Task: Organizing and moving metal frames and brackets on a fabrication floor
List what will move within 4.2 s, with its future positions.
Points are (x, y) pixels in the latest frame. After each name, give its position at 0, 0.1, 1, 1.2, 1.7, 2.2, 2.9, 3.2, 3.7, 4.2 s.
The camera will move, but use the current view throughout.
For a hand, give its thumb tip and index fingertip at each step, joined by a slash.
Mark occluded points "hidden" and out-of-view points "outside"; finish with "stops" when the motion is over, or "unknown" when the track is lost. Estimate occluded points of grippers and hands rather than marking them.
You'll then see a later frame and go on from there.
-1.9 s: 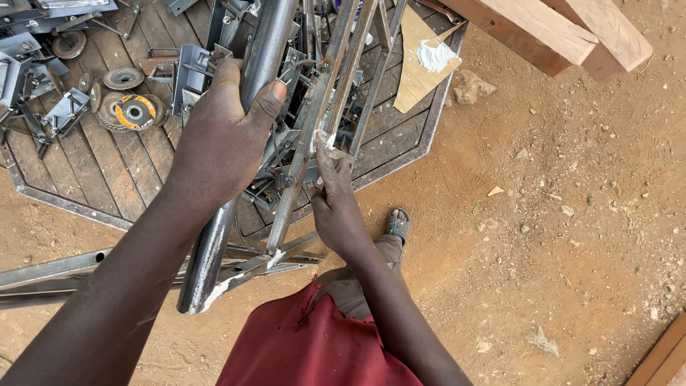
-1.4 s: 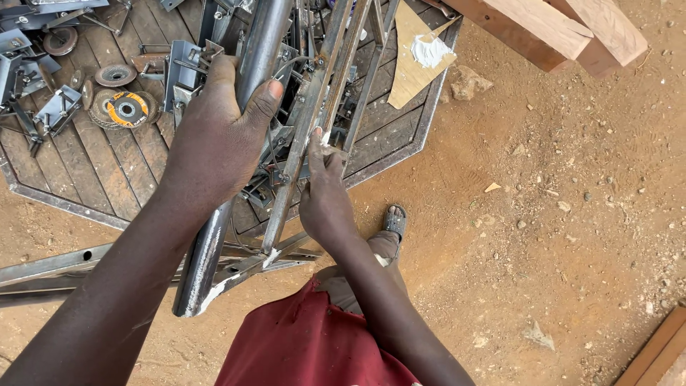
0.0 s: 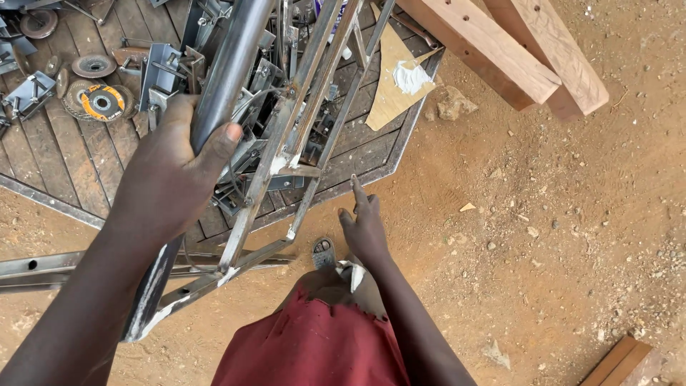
welded metal railing frame with round top tube: (292, 99) (301, 90) (322, 23) (319, 18) (309, 13) (289, 49) (280, 84) (276, 84) (278, 86) (280, 89)
left hand: (236, 125)/(217, 111) (244, 131)/(225, 121) (231, 140)/(206, 134) (227, 137)/(205, 138) (219, 120)/(196, 110) (220, 109)/(203, 114) (219, 120)/(203, 120) (219, 121)/(206, 125) (221, 122)/(206, 120) (215, 119)/(202, 120)
right hand: (340, 210)/(356, 177) (362, 201)/(375, 171) (394, 105)/(401, 75) (394, 107)/(396, 78) (382, 129)/(399, 105) (279, 216)/(302, 183) (269, 203)/(279, 171) (267, 199)/(295, 170) (258, 203)/(284, 163) (260, 206)/(272, 153)

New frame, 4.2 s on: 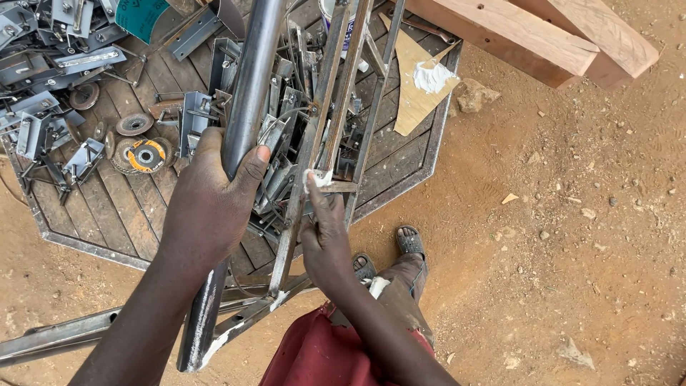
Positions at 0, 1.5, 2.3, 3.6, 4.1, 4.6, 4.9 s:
welded metal railing frame with round top tube: (319, 107) (292, 135) (343, 73) (483, 88) (473, 120) (487, 88) (482, 95)
left hand: (263, 148)/(248, 153) (270, 158)/(264, 149) (308, 156)/(271, 154) (582, 247)/(523, 203) (568, 258)/(530, 213) (588, 249)/(528, 210) (581, 247)/(517, 197)
right hand: (309, 229)/(314, 173) (338, 279)/(318, 244) (409, 253)/(385, 233) unknown

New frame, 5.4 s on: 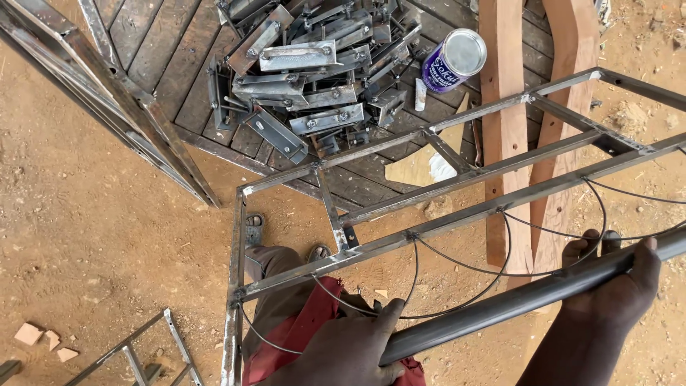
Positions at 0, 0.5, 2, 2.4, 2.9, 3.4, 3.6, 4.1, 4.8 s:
welded metal railing frame with round top tube: (477, 214) (496, 208) (471, 88) (480, 94) (464, 85) (451, 81) (450, 77) (455, 81) (443, 90)
left hand: (402, 369)/(401, 303) (400, 366)/(399, 292) (316, 90)/(298, 63) (341, 118)/(327, 105) (315, 95)/(302, 77) (307, 89)/(295, 56) (306, 87)/(294, 55) (313, 95)/(299, 69) (314, 99)/(296, 74)
right hand: (651, 238)/(638, 244) (682, 253)/(637, 241) (411, 192)/(419, 168) (361, 204)/(366, 178) (352, 215)/(343, 183) (347, 205)/(333, 179) (349, 204)/(332, 179) (334, 192)/(331, 173) (342, 212)/(329, 199)

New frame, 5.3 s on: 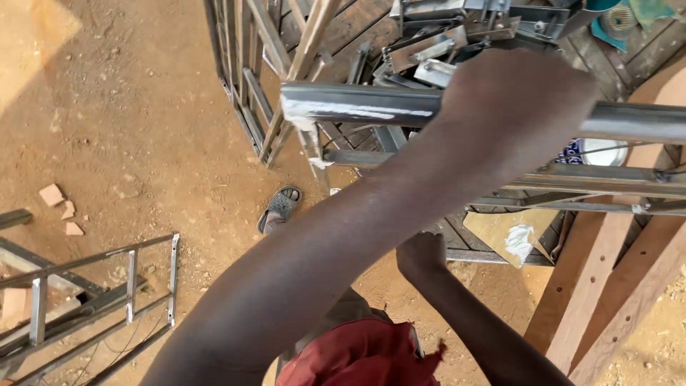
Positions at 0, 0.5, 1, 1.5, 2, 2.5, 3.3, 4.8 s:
welded metal railing frame with round top tube: (573, 172) (565, 168) (561, 174) (566, 178) (573, 172) outside outside (656, 167)
left hand: (531, 117)/(548, 119) (538, 109)/(553, 117) (511, 122)/(535, 110) (497, 125)/(535, 90) (480, 142)/(474, 110) (504, 170)/(498, 140) (495, 184)/(488, 170) (504, 121)/(518, 122)
right hand: (391, 253)/(390, 225) (372, 260)/(376, 239) (379, 251)/(386, 241) (384, 236)/(391, 235) (400, 265)/(400, 240) (474, 281)/(491, 260) (513, 263)/(524, 248) (512, 221)/(510, 208)

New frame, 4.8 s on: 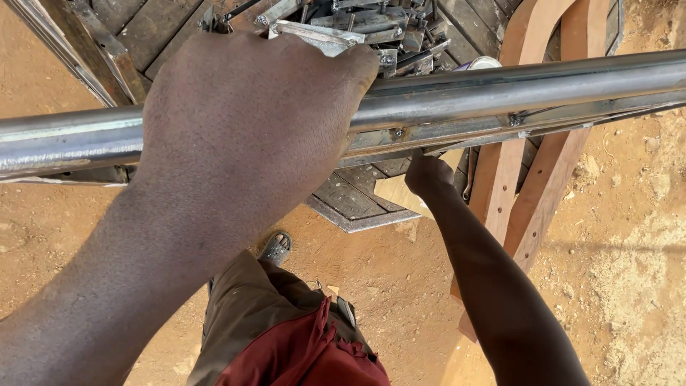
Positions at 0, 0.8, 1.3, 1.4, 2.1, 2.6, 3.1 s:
welded metal railing frame with round top tube: (472, 123) (493, 108) (511, 124) (481, 130) (512, 130) (525, 127) (573, 128)
left hand: (305, 100)/(323, 96) (307, 92)/(312, 99) (324, 122)/(312, 130) (303, 142)/(297, 137) (435, 149)/(418, 79) (483, 123)/(474, 66) (561, 118)/(525, 81)
right hand: (420, 176)/(417, 163) (431, 217)/(431, 187) (429, 218)/(443, 188) (427, 215)/(437, 190) (499, 201)/(511, 184) (555, 202)/(569, 188) outside

